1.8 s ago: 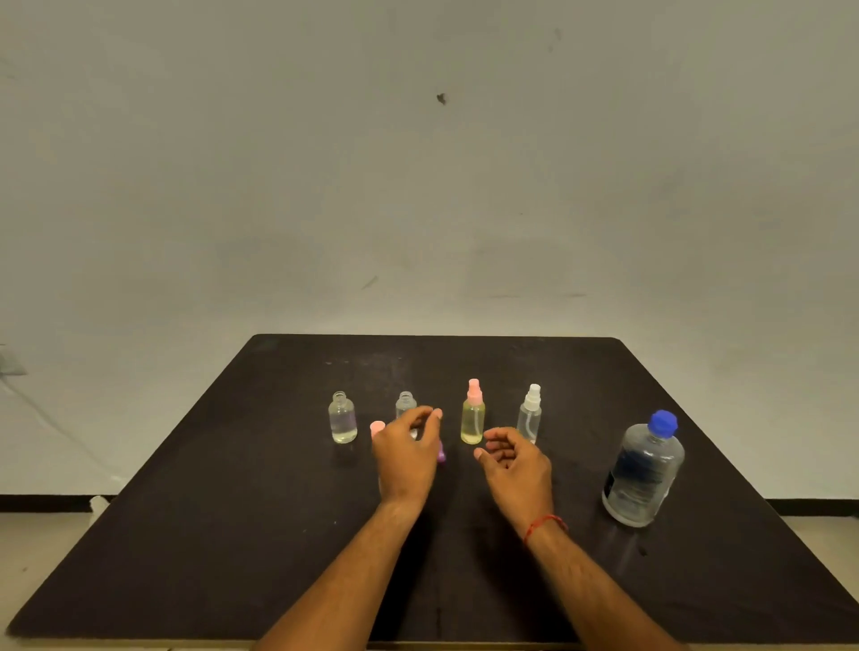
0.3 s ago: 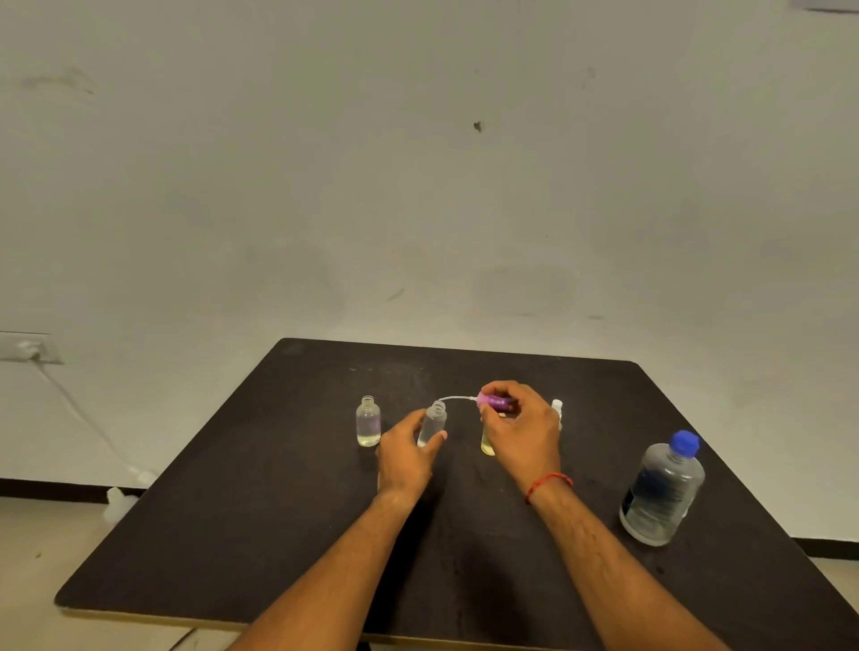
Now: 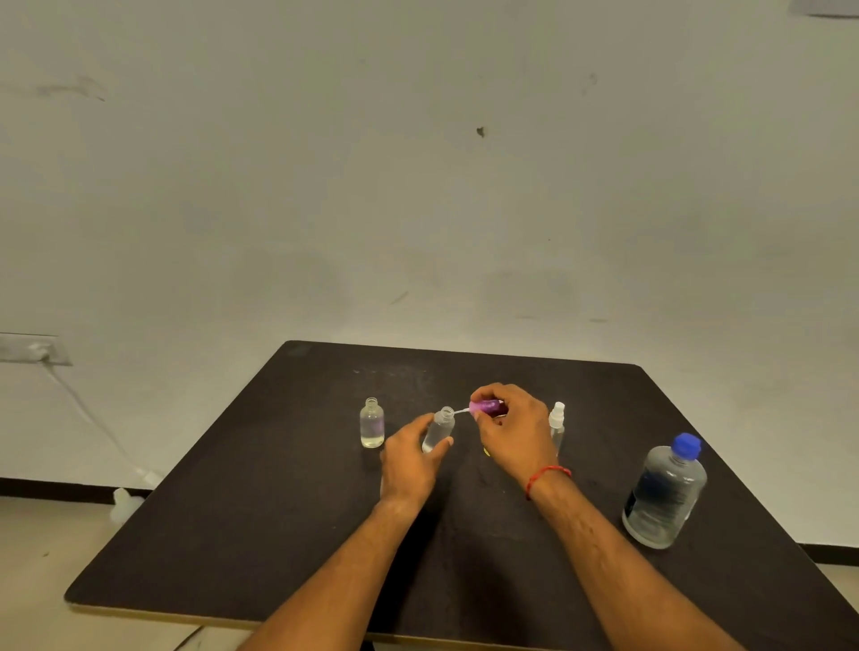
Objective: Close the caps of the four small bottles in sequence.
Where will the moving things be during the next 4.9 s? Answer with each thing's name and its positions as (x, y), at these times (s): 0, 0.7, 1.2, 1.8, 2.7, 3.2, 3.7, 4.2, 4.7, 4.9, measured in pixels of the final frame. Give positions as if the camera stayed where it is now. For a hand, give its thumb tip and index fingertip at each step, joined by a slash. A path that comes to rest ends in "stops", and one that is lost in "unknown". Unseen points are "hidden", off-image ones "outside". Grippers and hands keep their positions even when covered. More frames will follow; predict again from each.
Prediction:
purple spray cap with tube: (486, 407) (456, 407) (452, 408) (450, 403) (446, 400) stops
left hand: (451, 438)/(444, 415) (462, 444)/(455, 418) (460, 443)/(459, 421) (459, 436)/(454, 419) (454, 432)/(449, 419) (456, 432)/(456, 433) (446, 435)/(440, 422) (448, 434)/(439, 422) (395, 425)/(392, 422) (368, 435)/(352, 421)
right hand: (475, 411)/(472, 400) (446, 417)/(448, 411) (445, 420)/(450, 386) (436, 417)/(460, 376) (438, 411)/(459, 375) (444, 416)/(453, 388) (470, 456)/(465, 427) (470, 465)/(470, 439) (432, 467)/(431, 446) (405, 472)/(406, 435)

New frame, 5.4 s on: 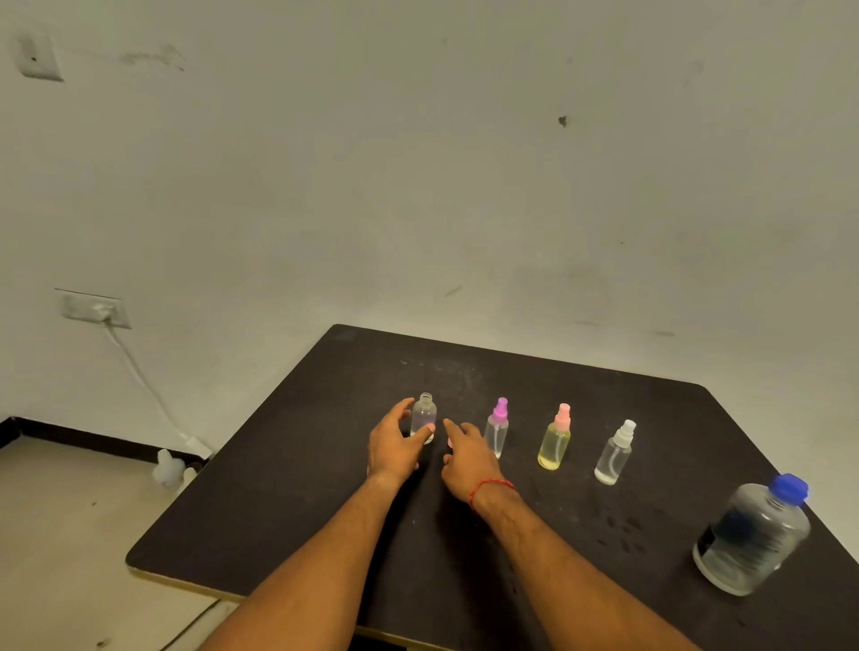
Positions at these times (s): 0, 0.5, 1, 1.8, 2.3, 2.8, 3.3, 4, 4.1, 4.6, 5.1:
small clear bottle with lilac label: (424, 419) (425, 421) (428, 427) stops
pink screw cap: (456, 440) (451, 444) (442, 394) (436, 404) stops
left hand: (431, 426)/(412, 397) (433, 430)/(421, 411) (440, 439)/(423, 414) (442, 443)/(429, 417) stops
right hand: (447, 459)/(448, 418) (450, 454)/(443, 435) (441, 394)/(447, 389) (423, 411)/(438, 394) (430, 408)/(432, 393) (436, 412)/(437, 382) (438, 412)/(441, 379) (433, 412)/(438, 387) (440, 417)/(439, 381) (431, 415)/(439, 385) (433, 415)/(432, 389)

